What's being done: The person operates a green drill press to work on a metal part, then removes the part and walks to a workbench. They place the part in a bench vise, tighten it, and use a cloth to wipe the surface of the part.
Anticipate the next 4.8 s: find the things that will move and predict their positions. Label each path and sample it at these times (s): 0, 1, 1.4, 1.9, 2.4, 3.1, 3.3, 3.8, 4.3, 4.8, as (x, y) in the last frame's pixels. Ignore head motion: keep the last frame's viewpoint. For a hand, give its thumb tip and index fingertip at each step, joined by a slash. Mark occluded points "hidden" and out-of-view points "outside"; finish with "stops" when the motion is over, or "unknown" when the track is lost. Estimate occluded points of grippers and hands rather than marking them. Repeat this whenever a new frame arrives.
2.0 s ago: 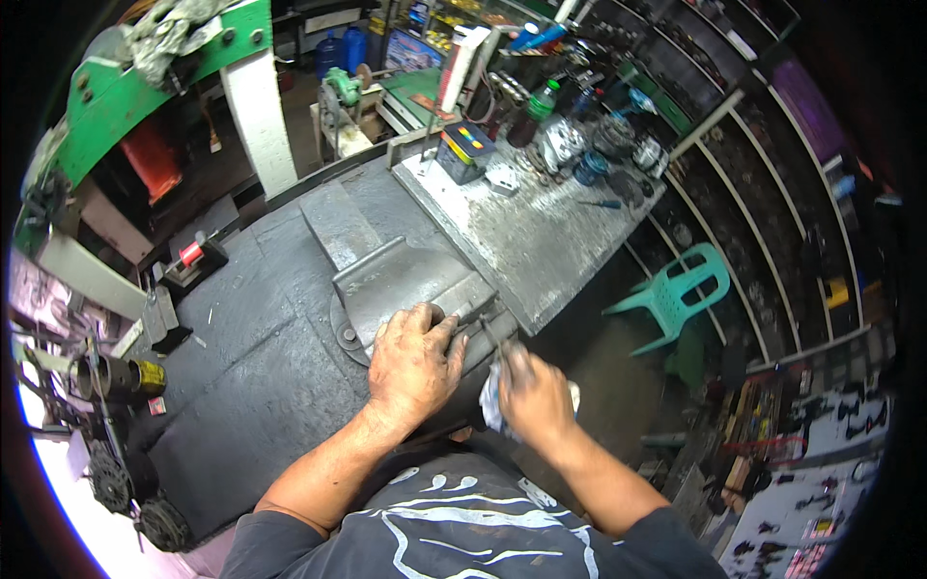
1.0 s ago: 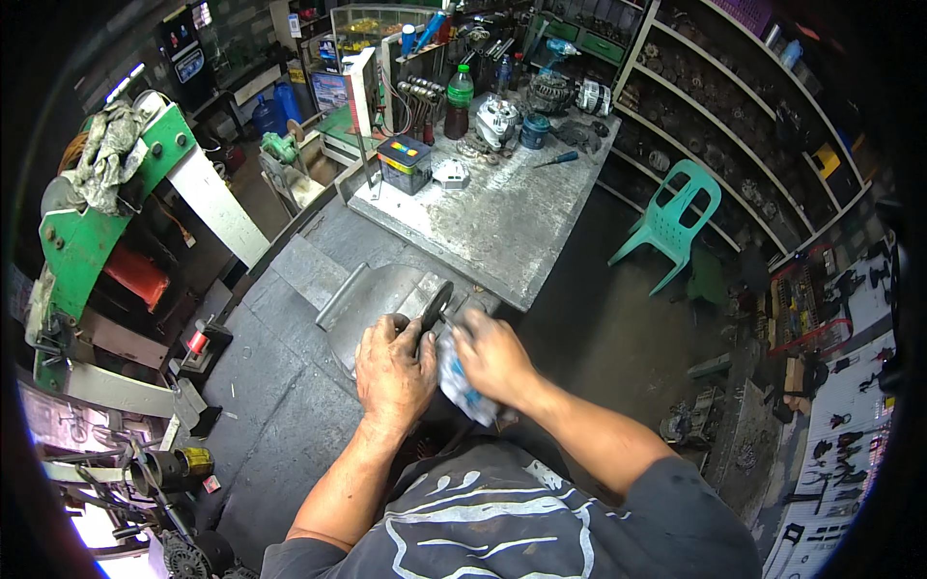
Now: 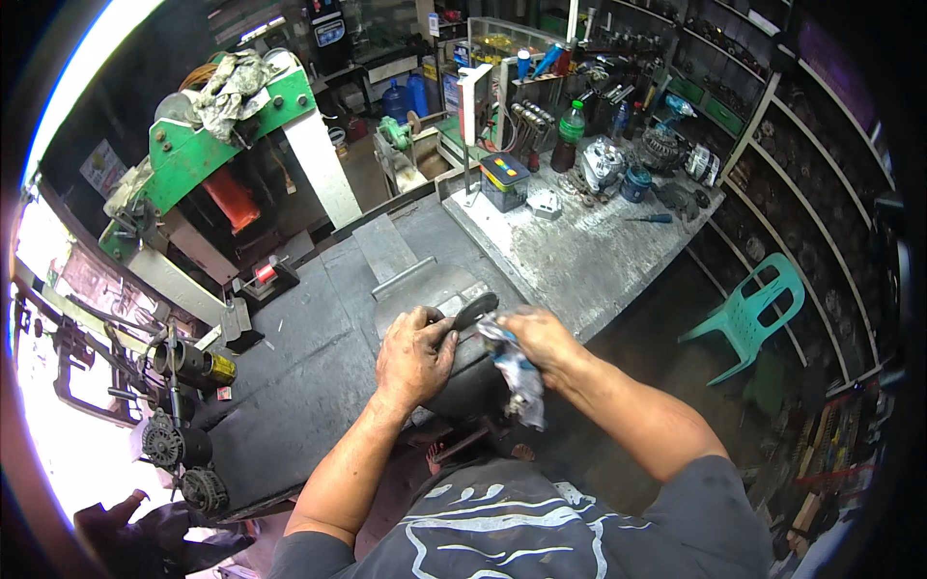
thin metal file: hidden hidden (496, 322) (499, 330) (498, 326) (497, 321) (500, 339) (493, 343) (495, 322) (493, 352)
white and blue rag: (517, 376) (500, 402) (546, 388) (517, 377) (495, 381) (513, 378) (510, 402) (500, 408) (510, 375) (518, 419)
right hand: (502, 313)/(492, 328) (496, 344)/(494, 347) (521, 323)/(506, 335) (518, 350)/(519, 342) (496, 321)/(484, 334) (516, 348)/(519, 335) (510, 353)/(514, 347) (498, 349)/(503, 344) (508, 331)/(512, 324) (517, 383)/(521, 377)

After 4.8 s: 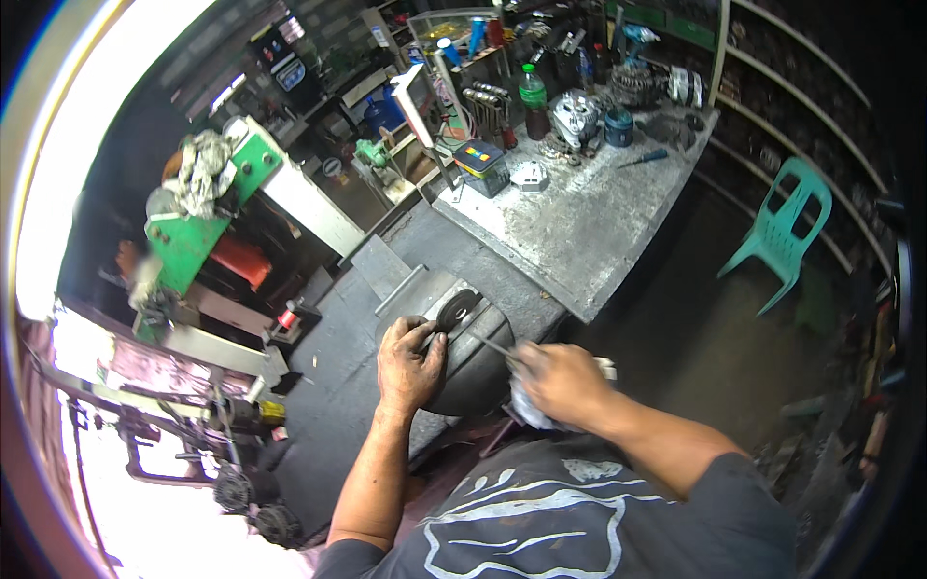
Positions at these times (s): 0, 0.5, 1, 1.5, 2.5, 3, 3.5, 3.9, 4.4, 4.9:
round metal pulley disc: (456, 310) (432, 308) (433, 310) (450, 313) (453, 316) (524, 274) (561, 266) (567, 261) (589, 271) (668, 247)
thin metal file: (491, 345) (619, 363) (649, 330) (616, 291) (445, 298) (526, 235) (558, 229) (559, 226) (586, 235) (679, 215)
white and blue rag: (530, 405) (635, 418) (656, 388) (618, 360) (607, 316) (600, 290) (619, 278) (620, 273) (647, 283) (717, 267)
metal vise handle: (497, 439) (497, 439) (497, 439) (497, 439) (524, 420) (527, 410) (531, 395) (531, 395) (531, 395) hidden
left hand: (442, 337)/(433, 321) (438, 317)/(425, 300) (442, 315)/(432, 298) (425, 304)/(423, 290) (521, 393)/(526, 388) (560, 357)/(525, 349) (574, 284)/(553, 284) (578, 277)/(560, 278) (596, 288)/(581, 285) (669, 246)/(653, 242)
right hand: (521, 369)/(526, 363) (637, 386)/(636, 377) (661, 353)/(661, 340) (619, 321)/(614, 326) (470, 301)/(467, 297) (544, 254)/(545, 271) (585, 258)/(571, 272) (586, 255)/(574, 267) (612, 263)/(600, 276) (692, 241)/(678, 243)

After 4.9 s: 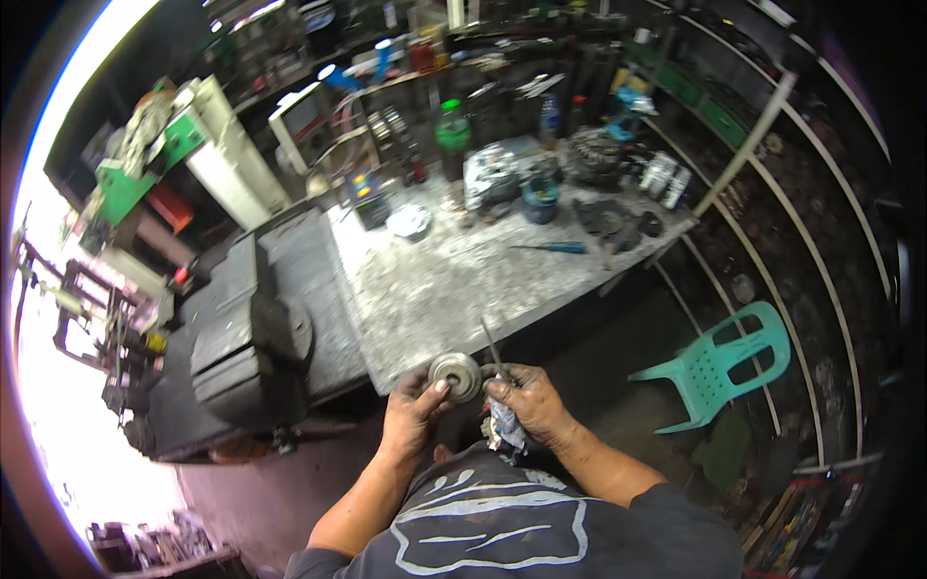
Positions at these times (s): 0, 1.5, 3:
thin metal file: (492, 349) (686, 210) hidden
white and blue rag: (504, 427) (681, 239) (696, 238)
left hand: (445, 381)/(449, 362) (643, 199)/(634, 175) (649, 201)/(639, 175)
right hand: (484, 388)/(475, 377) (678, 217)/(678, 216) (687, 201)/(671, 209)

